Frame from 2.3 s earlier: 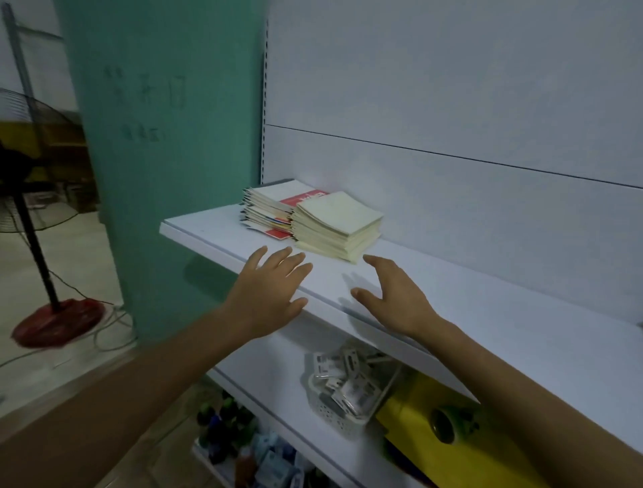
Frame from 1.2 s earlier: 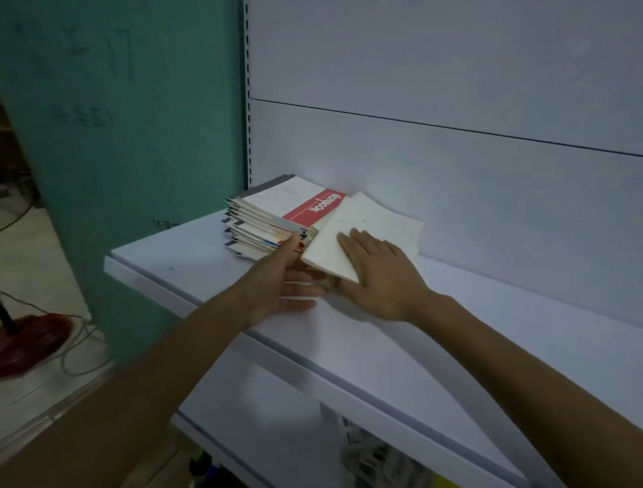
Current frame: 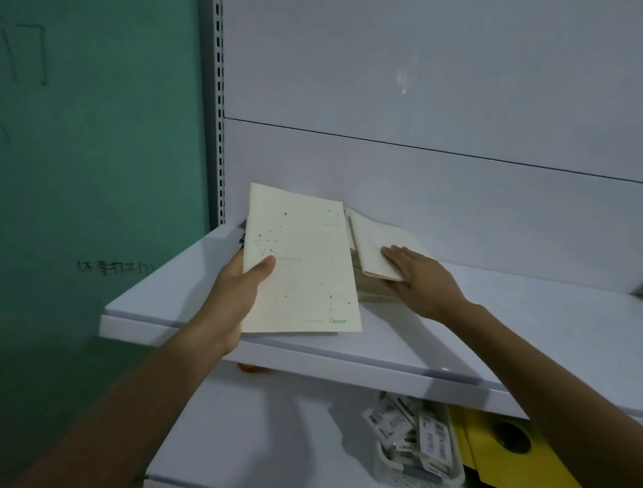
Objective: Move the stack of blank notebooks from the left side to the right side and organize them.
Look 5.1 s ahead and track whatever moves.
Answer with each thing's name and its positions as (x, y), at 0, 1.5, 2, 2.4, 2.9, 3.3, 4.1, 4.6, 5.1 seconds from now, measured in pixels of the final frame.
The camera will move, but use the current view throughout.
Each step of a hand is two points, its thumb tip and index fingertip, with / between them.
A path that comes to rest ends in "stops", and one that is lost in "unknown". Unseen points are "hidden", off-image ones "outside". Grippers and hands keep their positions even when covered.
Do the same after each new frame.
cream notebook with green speckles: (299, 262) (249, 192) (405, 200) outside outside outside hidden hidden hidden
cream notebook with pink speckles: (382, 247) (300, 264) (447, 268) outside outside outside outside outside outside
left hand: (272, 253)/(277, 240) (268, 243)/(269, 237) (417, 250)/(414, 241) outside outside outside outside outside outside
right hand: (380, 277)/(385, 244) (374, 226)/(379, 218) (493, 254)/(474, 251) outside outside outside outside outside outside

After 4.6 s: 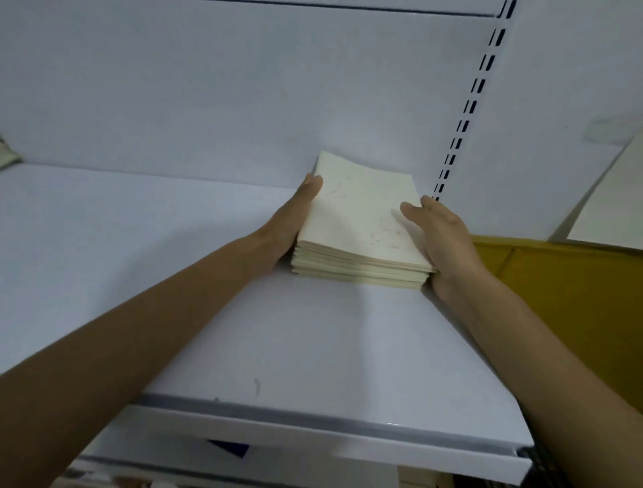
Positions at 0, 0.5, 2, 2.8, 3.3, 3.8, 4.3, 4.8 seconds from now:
left hand: (322, 179)/(331, 187) (324, 187)/(334, 201) outside outside outside outside outside outside
right hand: (398, 202)/(417, 195) (392, 205)/(404, 198) outside outside outside outside outside outside

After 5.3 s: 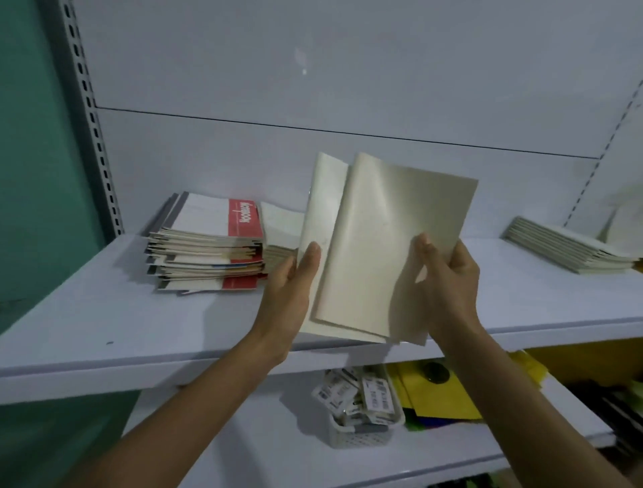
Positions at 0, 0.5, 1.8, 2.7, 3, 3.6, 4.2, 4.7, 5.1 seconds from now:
plain cream notebook: (394, 247) outside (621, 221) (591, 236) stops
cream notebook with dark speckles: (323, 211) (598, 235) hidden hidden hidden hidden hidden hidden hidden
left hand: (324, 249)/(330, 250) (615, 284)/(604, 284) (628, 219)/(595, 215) (613, 251)/(585, 239) (609, 251)/(579, 243) (608, 253)/(581, 242) (597, 259)/(574, 235) (542, 389)/(520, 365) (467, 368)/(449, 347)
right hand: (425, 234)/(422, 231) outside (638, 224)/(634, 225) (594, 233)/(578, 233) (595, 234)/(579, 234) (615, 232)/(607, 223) (607, 250)/(600, 240) (548, 381)/(511, 347) (439, 335)/(414, 303)

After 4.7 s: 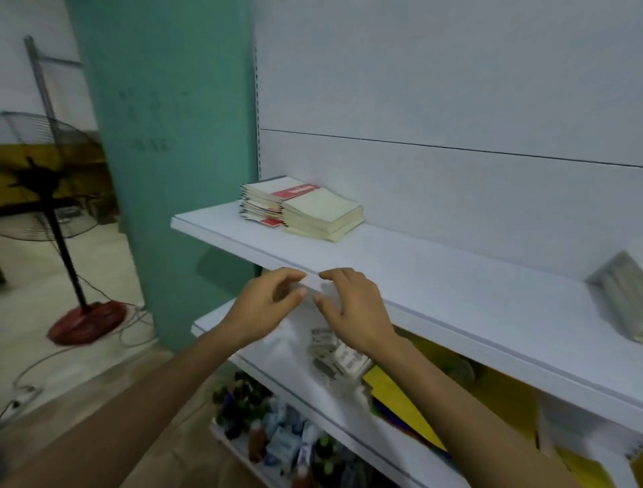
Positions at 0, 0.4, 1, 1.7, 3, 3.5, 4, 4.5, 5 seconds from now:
cream notebook with constellation print: (323, 203) (323, 203) (325, 201) (298, 221) (251, 175) (261, 170) (355, 184) (629, 349) outside
cream notebook with green constellation print: hidden hidden hidden hidden (221, 178) (231, 178) (338, 220) outside outside
left hand: (304, 292)/(307, 278) (278, 264)/(283, 254) (277, 219)/(282, 216) (288, 210)/(294, 210) (247, 191)/(255, 185) (255, 199)/(257, 182) (323, 218)/(324, 197) (569, 420)/(603, 379) outside
right hand: (316, 294)/(320, 274) (298, 257)/(303, 239) (297, 200)/(314, 205) (282, 210)/(288, 211) (220, 214)/(249, 193) (230, 225)/(250, 208) (356, 260)/(377, 258) outside outside

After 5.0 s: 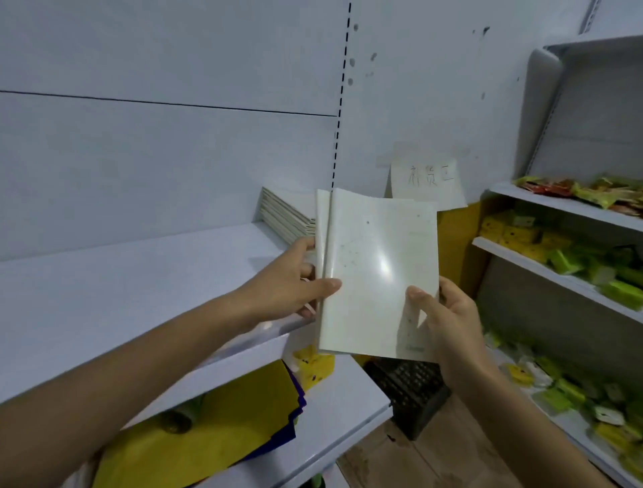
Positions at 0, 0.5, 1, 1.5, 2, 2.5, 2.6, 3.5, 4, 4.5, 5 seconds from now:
cream notebook with constellation print: (323, 231) (309, 170) hidden hidden hidden hidden hidden hidden hidden hidden hidden
cream notebook with green constellation print: (382, 274) (354, 196) (319, 207) (312, 207) (320, 203) (317, 204) (317, 204) (315, 198) stops
left hand: (340, 276)/(332, 244) (312, 193)/(309, 181) (295, 197)/(279, 188) (285, 197)/(289, 190) (306, 188)/(292, 197) (332, 213)/(301, 194) (329, 213)/(306, 193) (70, 473)/outside unknown
right hand: (414, 285)/(412, 271) (377, 200)/(375, 195) (338, 202)/(330, 204) (332, 202)/(326, 197) (351, 184)/(328, 195) (337, 191)/(323, 203) (338, 192)/(323, 203) (122, 339)/(101, 290) outside outside outside

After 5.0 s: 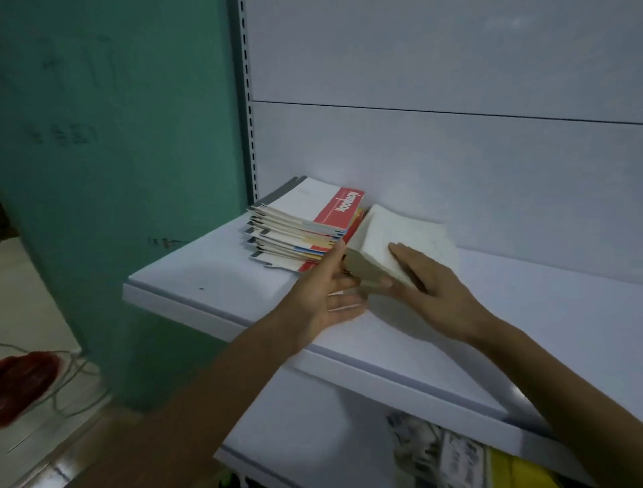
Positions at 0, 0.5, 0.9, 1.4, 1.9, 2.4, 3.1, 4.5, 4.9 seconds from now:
cream notebook with blue speckles: (402, 244) (356, 265) (334, 263) (341, 262) (458, 218) hidden hidden outside hidden
cream notebook with pink constellation print: hidden hidden (407, 236) (461, 265) (470, 310) hidden hidden outside outside
left hand: (345, 243)/(364, 258) (307, 244)/(314, 236) (283, 243)/(291, 231) (282, 243)/(291, 234) (412, 277)/(481, 300) unknown
right hand: (385, 272)/(389, 242) (443, 207)/(420, 210) (372, 256)/(391, 249) (476, 263)/(469, 270) (365, 425)/(441, 326) unknown

